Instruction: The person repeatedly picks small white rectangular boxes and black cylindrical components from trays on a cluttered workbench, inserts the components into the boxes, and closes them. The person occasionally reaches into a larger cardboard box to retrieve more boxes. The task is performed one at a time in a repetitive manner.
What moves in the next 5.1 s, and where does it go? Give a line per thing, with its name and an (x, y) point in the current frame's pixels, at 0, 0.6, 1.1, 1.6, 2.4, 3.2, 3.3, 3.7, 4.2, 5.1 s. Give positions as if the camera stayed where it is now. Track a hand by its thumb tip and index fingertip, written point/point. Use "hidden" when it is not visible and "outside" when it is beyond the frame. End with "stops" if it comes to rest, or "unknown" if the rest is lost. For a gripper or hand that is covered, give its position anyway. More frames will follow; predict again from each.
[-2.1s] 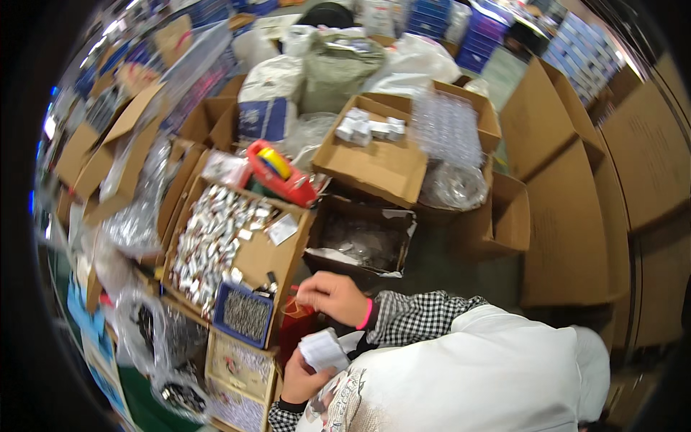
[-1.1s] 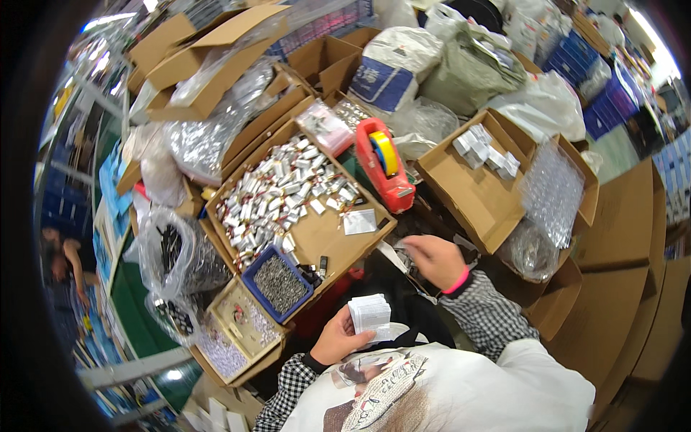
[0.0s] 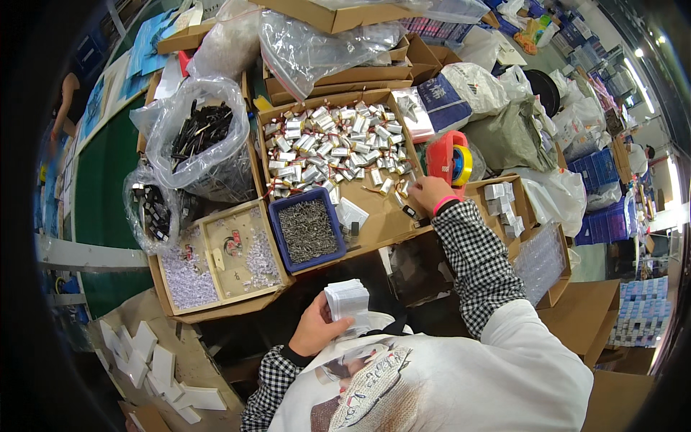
stack of white printed leaflets: (347, 301) (356, 297) (356, 294) (386, 212) (402, 221) (412, 208) (409, 210) (408, 210) (409, 210) (415, 215)
left hand: (353, 320)/(344, 291) (362, 316)/(353, 288) (361, 311)/(348, 280) (390, 223)/(382, 209) (394, 207)/(415, 207) (368, 206)/(382, 203) (395, 212)/(386, 196) (413, 227)/(384, 194) (372, 265)/(362, 246) (354, 271)/(352, 259)
right hand: (406, 193)/(413, 187) (394, 189)/(400, 176) (394, 203)/(398, 200) (435, 212)/(431, 206) (447, 249)/(447, 218) (425, 198)/(418, 191) (420, 204)/(414, 199) (416, 205)/(411, 183) (403, 213)/(386, 202) (415, 217)/(393, 199)

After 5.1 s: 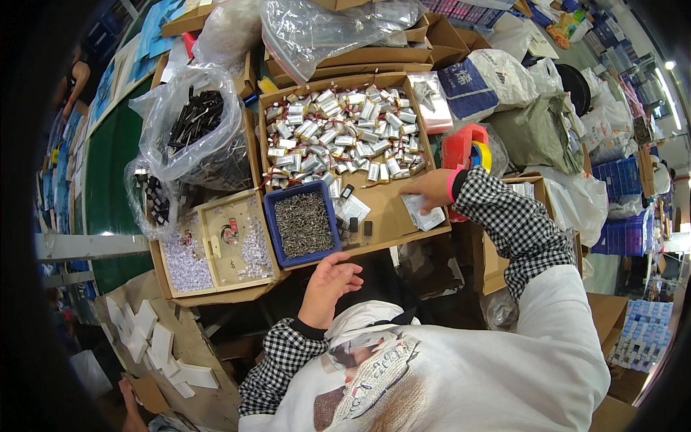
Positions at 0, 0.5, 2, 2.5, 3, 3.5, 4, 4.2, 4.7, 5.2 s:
bunch of thin black cylindrical components: hidden hidden hidden hidden hidden (186, 109) (330, 98) (377, 176) (363, 195) (387, 216)
left hand: (349, 271)/(349, 258) (346, 272)/(347, 262) (264, 314)/(266, 305) (248, 333)/(249, 325) (210, 329)/(212, 319) (214, 316)/(217, 308) (240, 303)/(245, 295) (258, 296)/(263, 286) (278, 295)/(283, 286) (291, 306)/(297, 301)
right hand: (425, 214)/(402, 192) (419, 199)/(406, 183) (292, 144)/(294, 138) (201, 125)/(195, 117) (224, 126)/(219, 117) (207, 107)/(204, 97) (325, 123)/(335, 115) (371, 186)/(379, 181) (368, 209)/(374, 192) (374, 309)/(374, 304)

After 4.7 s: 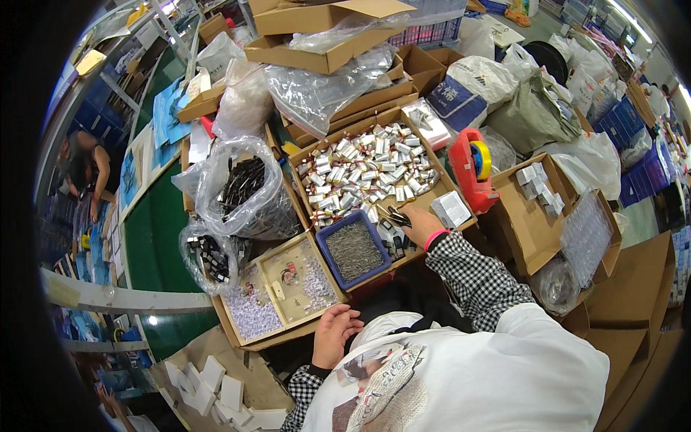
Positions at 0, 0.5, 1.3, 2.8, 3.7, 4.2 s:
bunch of thin black cylindrical components: (396, 217) (439, 252) stops
green and white cardboard carton: hidden (501, 399) (501, 399) (504, 392) (520, 380) (504, 378)
left hand: (344, 315)/(347, 308) (358, 321)/(362, 316) (471, 407)/(472, 405) (487, 352)/(489, 349) (502, 366)/(505, 358) (478, 371)/(480, 370)
right hand: (403, 228)/(404, 213) (432, 309)/(431, 306) (417, 423)/(410, 421) (453, 399)/(440, 398) (459, 384)/(450, 383) (475, 382)/(479, 380)

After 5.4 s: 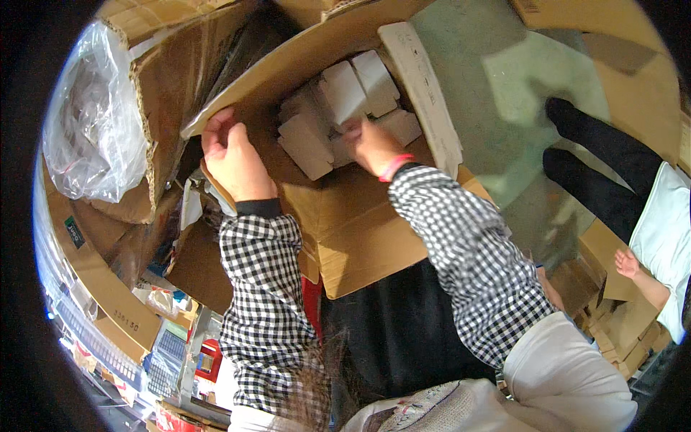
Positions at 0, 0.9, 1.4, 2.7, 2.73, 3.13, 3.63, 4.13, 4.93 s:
green and white cardboard carton: (340, 151) (320, 141) (318, 145) (248, 201) stops
stack of flat white box blanks: (306, 138) (307, 135) (314, 150) outside outside outside outside outside outside
thin tan rubber band: hidden hidden hidden outside outside outside outside outside (150, 315)
left hand: (237, 123)/(229, 110) (224, 135)/(229, 123) (226, 135)/(232, 123) outside outside outside outside outside outside/(262, 430)
right hand: (351, 147)/(350, 133) (300, 161)/(328, 130) (311, 165)/(331, 133) outside outside outside outside outside (143, 317)/(141, 305)

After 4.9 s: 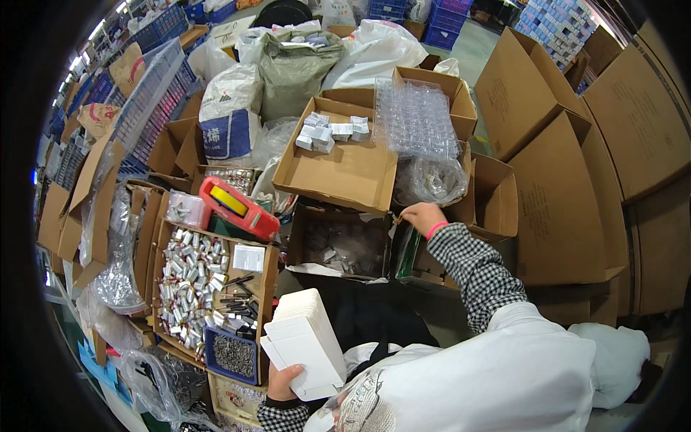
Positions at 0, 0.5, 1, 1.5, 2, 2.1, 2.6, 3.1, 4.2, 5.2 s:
stack of flat white box blanks: (304, 343) (302, 335) (269, 385) (209, 358) (177, 319) (176, 319) (176, 319) (172, 330) stops
small white folding box: hidden hidden hidden hidden hidden hidden hidden (165, 303) (235, 413) outside
left hand: (298, 367)/(293, 336) (301, 352)/(297, 330) (272, 396)/(259, 371) (213, 367)/(197, 356) (187, 326)/(179, 331) (185, 329)/(177, 330) (187, 329)/(178, 331) (195, 364)/(190, 358) (258, 417)/(223, 431) outside
right hand: (404, 216)/(404, 213) (429, 177)/(427, 174) (291, 385)/(262, 351) (218, 355)/(216, 345) (176, 318)/(179, 314) (173, 319)/(175, 313) (177, 320)/(181, 301) (167, 290)/(177, 291) (227, 401)/(219, 399) (260, 430)/(257, 425)

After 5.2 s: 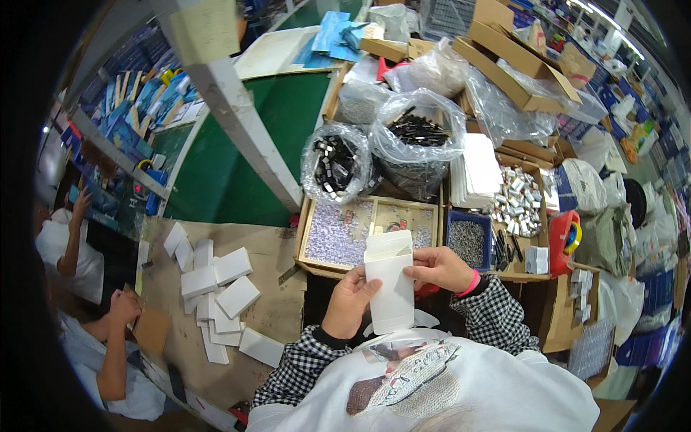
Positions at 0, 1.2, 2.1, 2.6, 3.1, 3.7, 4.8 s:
small white folding box: (390, 285) (430, 281) (446, 296) (439, 276) (438, 280) (434, 295) (442, 302)
left hand: (379, 280)/(381, 265) (414, 267)/(414, 262) (435, 279)/(436, 271) (454, 294)/(419, 244) (451, 293)/(416, 252) (423, 286)/(415, 258) (435, 292)/(435, 275)
right hand: (407, 270)/(396, 260) (448, 263)/(445, 253) (462, 276)/(453, 268) (446, 264)/(438, 253) (446, 263)/(439, 253) (453, 274)/(443, 257) (461, 284)/(457, 272)

